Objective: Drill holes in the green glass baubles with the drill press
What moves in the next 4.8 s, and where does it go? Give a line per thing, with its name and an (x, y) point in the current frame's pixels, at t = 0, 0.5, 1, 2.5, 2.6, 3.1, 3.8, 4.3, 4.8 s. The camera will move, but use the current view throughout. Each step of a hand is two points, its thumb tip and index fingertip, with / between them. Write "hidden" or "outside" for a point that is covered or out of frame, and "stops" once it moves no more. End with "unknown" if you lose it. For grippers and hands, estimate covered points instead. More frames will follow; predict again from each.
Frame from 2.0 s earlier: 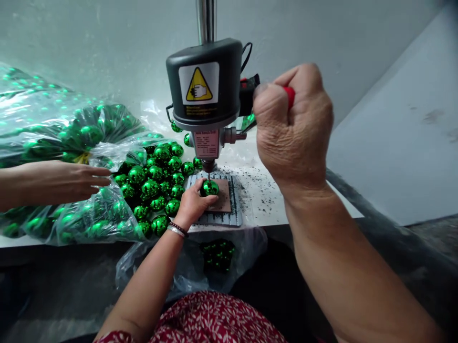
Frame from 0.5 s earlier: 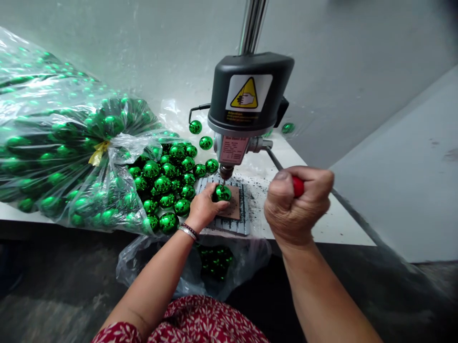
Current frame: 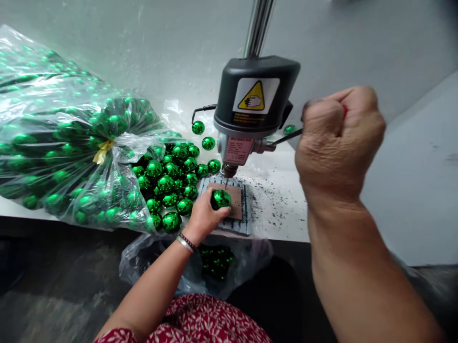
shiny green bauble: (185, 207) (173, 221) (178, 207) (197, 185) (195, 184) (183, 183) (264, 21) hidden hidden
left hand: (228, 210)/(222, 195) (178, 230)/(175, 210) (180, 216)/(176, 197) (189, 180)/(201, 181) (186, 180)/(200, 182) (174, 171)/(188, 174) (205, 7)/(198, 29) (177, 181)/(180, 177) (211, 177)/(204, 168)
right hand: (329, 98)/(315, 115) (329, 104)/(313, 115) (328, 102)/(324, 116) (322, 98)/(310, 118) (323, 98)/(310, 117) (316, 97)/(307, 115) (326, 91)/(317, 111) (315, 98)/(310, 117) (315, 98)/(311, 117)

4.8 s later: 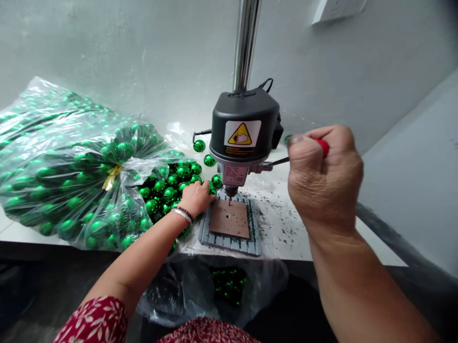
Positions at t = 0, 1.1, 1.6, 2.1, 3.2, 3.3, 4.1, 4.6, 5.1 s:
drill press lever with red knob: (319, 149) (325, 148) (324, 148) (325, 149) (315, 190) (313, 192) (315, 182) (319, 143) (319, 144)
shiny green bauble: (210, 189) (220, 208) (226, 211) (230, 213) (230, 213) (230, 213) (230, 213) (219, 294) hidden
left hand: (214, 196)/(207, 187) (227, 213)/(218, 200) (232, 221)/(224, 200) (235, 221)/(228, 202) (236, 221)/(228, 200) (235, 221)/(227, 200) (236, 221)/(227, 203) (216, 253)/(213, 229) (185, 214)/(171, 201)
right hand: (295, 134)/(297, 147) (301, 135)/(308, 147) (298, 135)/(310, 146) (303, 135)/(306, 149) (297, 179)/(297, 185) (294, 184)/(295, 188) (295, 173)/(293, 179) (311, 128)/(295, 139) (312, 128)/(306, 141)

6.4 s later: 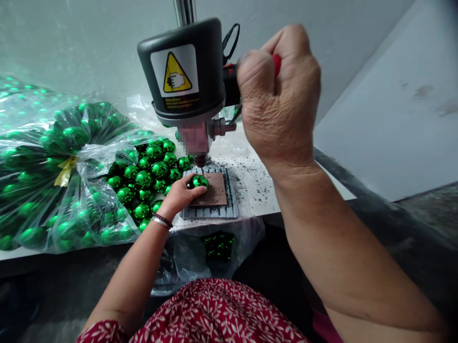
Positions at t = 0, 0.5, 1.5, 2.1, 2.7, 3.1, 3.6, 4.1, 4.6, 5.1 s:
drill press lever with red knob: (272, 66) (273, 71) (261, 147) (262, 145) (271, 84) (270, 79) (272, 79) (272, 77) (271, 79) (271, 88)
shiny green bauble: (198, 184) (206, 184) (208, 185) (208, 185) (203, 256) hidden hidden hidden hidden hidden
shiny green bauble: hidden (172, 194) (172, 194) (172, 194) (172, 194) (173, 194) (175, 184) (195, 182) (205, 186) (206, 186)
left hand: (205, 188)/(200, 176) (213, 192)/(205, 174) (212, 193)/(207, 176) (213, 192)/(205, 175) (198, 234)/(194, 209) (172, 201)/(173, 187) (174, 182)/(176, 173) (202, 185)/(194, 174) (210, 194)/(204, 176) (211, 192)/(205, 177)
right hand: (243, 53)/(262, 72) (246, 57)/(259, 75) (246, 139)/(248, 146) (245, 134)/(248, 140) (255, 67)/(249, 91) (251, 65)/(247, 89) (252, 64)/(249, 85) (246, 64)/(257, 82) (246, 65)/(257, 82) (249, 74)/(253, 95)

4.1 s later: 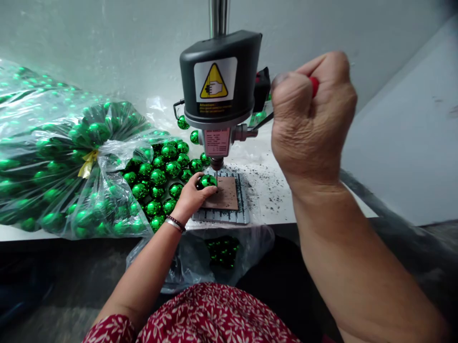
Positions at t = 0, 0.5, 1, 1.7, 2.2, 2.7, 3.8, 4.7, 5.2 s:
drill press lever with red knob: (308, 88) (308, 89) (307, 98) (301, 133) (293, 148) (288, 160) (307, 91) (308, 89) (309, 96)
shiny green bauble: (207, 184) (217, 189) (218, 189) (219, 188) (219, 189) (219, 188) hidden hidden hidden
shiny green bauble: hidden (177, 191) (177, 191) (177, 191) (177, 191) (177, 191) (177, 192) (204, 186) (213, 187)
left hand: (215, 187)/(207, 176) (221, 197)/(217, 178) (223, 195)/(217, 180) (224, 196)/(217, 178) (224, 196)/(216, 180) (224, 196)/(216, 179) (180, 193)/(177, 186) (206, 186)/(204, 178) (219, 193)/(213, 178)
right hand: (283, 74)/(291, 91) (284, 75)/(292, 92) (286, 84)/(285, 103) (278, 120)/(281, 128) (274, 138)/(277, 143) (269, 151)/(270, 156) (290, 73)/(280, 95) (286, 72)/(286, 97) (286, 77)/(293, 98)

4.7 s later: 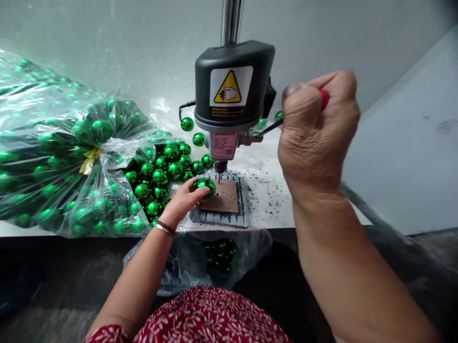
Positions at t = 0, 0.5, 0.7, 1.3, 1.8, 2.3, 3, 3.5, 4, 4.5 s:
drill press lever with red knob: (319, 99) (319, 106) (319, 105) (315, 128) (303, 156) (294, 169) (296, 165) (317, 104) (317, 106) (317, 108)
shiny green bauble: (205, 188) (215, 189) (219, 190) (220, 191) (220, 191) (220, 191) (221, 191) (217, 228) hidden hidden
shiny green bauble: hidden hidden hidden hidden hidden (182, 193) (182, 193) (182, 193) (184, 190) (197, 186)
left hand: (208, 188)/(207, 180) (221, 195)/(215, 180) (224, 198)/(218, 179) (225, 199)/(218, 180) (225, 199)/(217, 179) (226, 199)/(217, 179) (225, 199)/(218, 180) (209, 217)/(204, 198) (188, 197)/(183, 187) (195, 185)/(194, 177)
right hand: (299, 82)/(296, 105) (300, 87)/(304, 107) (294, 89)/(301, 108) (293, 114)/(292, 129) (285, 147)/(286, 152) (278, 161)/(278, 164) (280, 153)/(279, 157) (300, 93)/(288, 107) (295, 91)/(286, 111) (297, 90)/(291, 113)

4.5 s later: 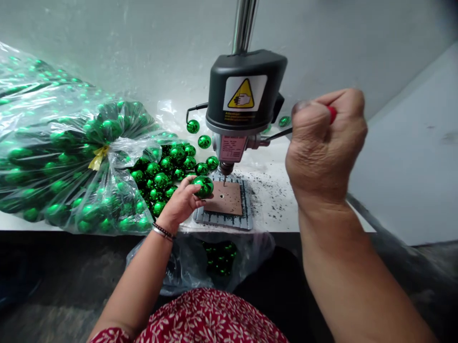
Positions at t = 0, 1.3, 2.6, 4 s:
drill press lever with red knob: (327, 114) (327, 118) (307, 166) (325, 100)
shiny green bauble: (203, 187) (217, 188) (223, 193) hidden
left hand: (201, 185)/(199, 177) (224, 193)/(218, 182) (228, 201)/(221, 183) (212, 188)/(211, 186)
right hand: (308, 97)/(301, 119) (303, 103)/(311, 118) (290, 158)/(287, 163) (309, 86)/(305, 111)

